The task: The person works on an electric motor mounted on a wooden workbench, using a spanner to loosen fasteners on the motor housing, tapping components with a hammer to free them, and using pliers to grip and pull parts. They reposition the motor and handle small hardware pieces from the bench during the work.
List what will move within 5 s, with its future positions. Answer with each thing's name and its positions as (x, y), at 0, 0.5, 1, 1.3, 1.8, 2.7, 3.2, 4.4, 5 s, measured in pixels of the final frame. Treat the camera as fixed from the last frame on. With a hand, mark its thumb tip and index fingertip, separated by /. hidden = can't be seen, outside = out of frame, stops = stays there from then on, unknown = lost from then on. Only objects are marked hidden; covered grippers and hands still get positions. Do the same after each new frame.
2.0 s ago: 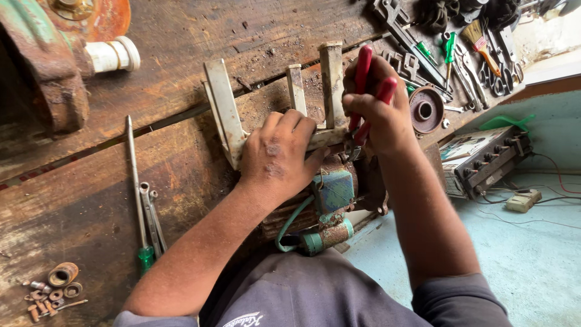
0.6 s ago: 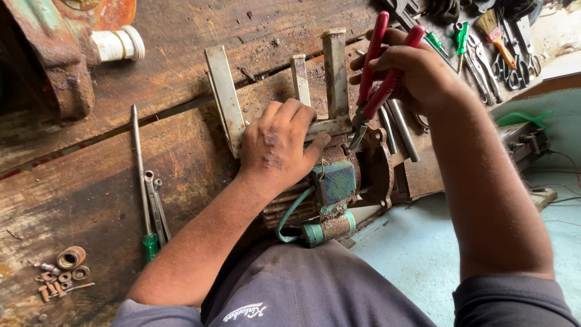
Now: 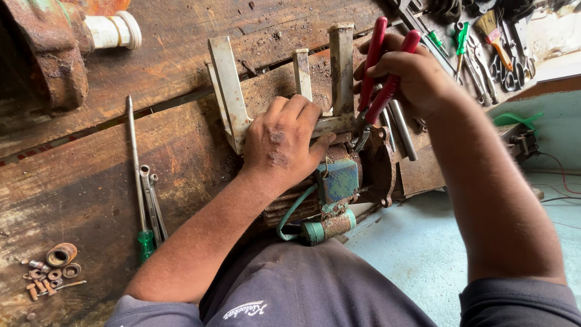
red-handled pliers: (375, 95) (394, 171) (391, 108) (366, 87) (386, 189) (414, 192) (437, 128) (365, 96) (391, 180)
left hand: (328, 142)/(315, 114) (332, 140)/(317, 114) (326, 138)/(310, 113) (325, 136)/(310, 111) (328, 138)/(313, 114) (326, 137)/(308, 116) (320, 134)/(305, 115) (324, 133)/(307, 110) (326, 134)/(306, 116)
right hand: (378, 69)/(362, 50) (381, 157)/(398, 131) (400, 88)/(390, 51) (352, 36)/(349, 41) (380, 209)/(393, 178) (423, 177)/(437, 168) (439, 126)/(493, 64) (360, 44)/outside (385, 201)/(430, 165)

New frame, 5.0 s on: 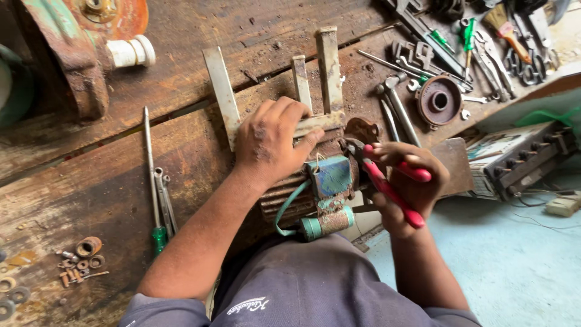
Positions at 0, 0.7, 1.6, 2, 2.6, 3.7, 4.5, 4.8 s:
red-handled pliers: (381, 174) (352, 94) (453, 186) (471, 176) (439, 156) (357, 84) (363, 92) (363, 95)
rusty electric motor with metal stand: (320, 167) (320, 167) (318, 165) (303, 167) (293, 163) (312, 162) (323, 166) (325, 167)
left hand: (322, 134)/(302, 118) (318, 134)/(302, 114) (333, 132)/(323, 116) (330, 140)/(324, 137) (301, 143)/(302, 135) (312, 123)/(295, 112) (322, 131)/(315, 113) (324, 131)/(314, 112)
right hand: (377, 196)/(418, 158) (337, 30)/(334, 30) (537, 200)/(513, 159) (528, 173)/(502, 148) (448, 144)/(436, 125) (366, 25)/outside (372, 30)/(357, 27) (370, 41)/(356, 31)

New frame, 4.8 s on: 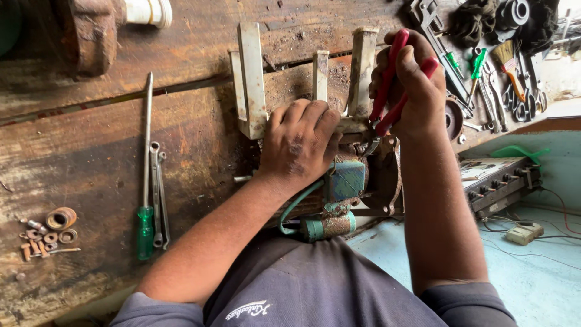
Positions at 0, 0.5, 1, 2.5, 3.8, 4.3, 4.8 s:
red-handled pliers: (387, 104) (404, 142) (404, 188) (387, 117) (383, 92) (379, 117) (445, 108)
left hand: (338, 133)/(334, 112) (333, 130)/(323, 113) (326, 131)/(319, 114) (346, 120)/(324, 100) (330, 124)/(321, 100) (493, 31)/outside (478, 131)/(445, 49)
right hand: (408, 52)/(391, 39) (429, 145)/(435, 97) (418, 226)/(436, 169) (404, 37)/(391, 57) outside/(377, 2) unknown

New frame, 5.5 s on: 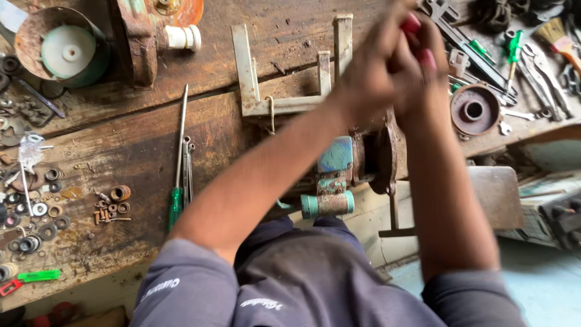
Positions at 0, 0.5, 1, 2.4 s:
red-handled pliers: (416, 50) (372, 80) (371, 98) (371, 76)
left hand: (445, 63)/outside outside (427, 14)/outside outside
right hand: (389, 43)/(395, 10) outside outside outside

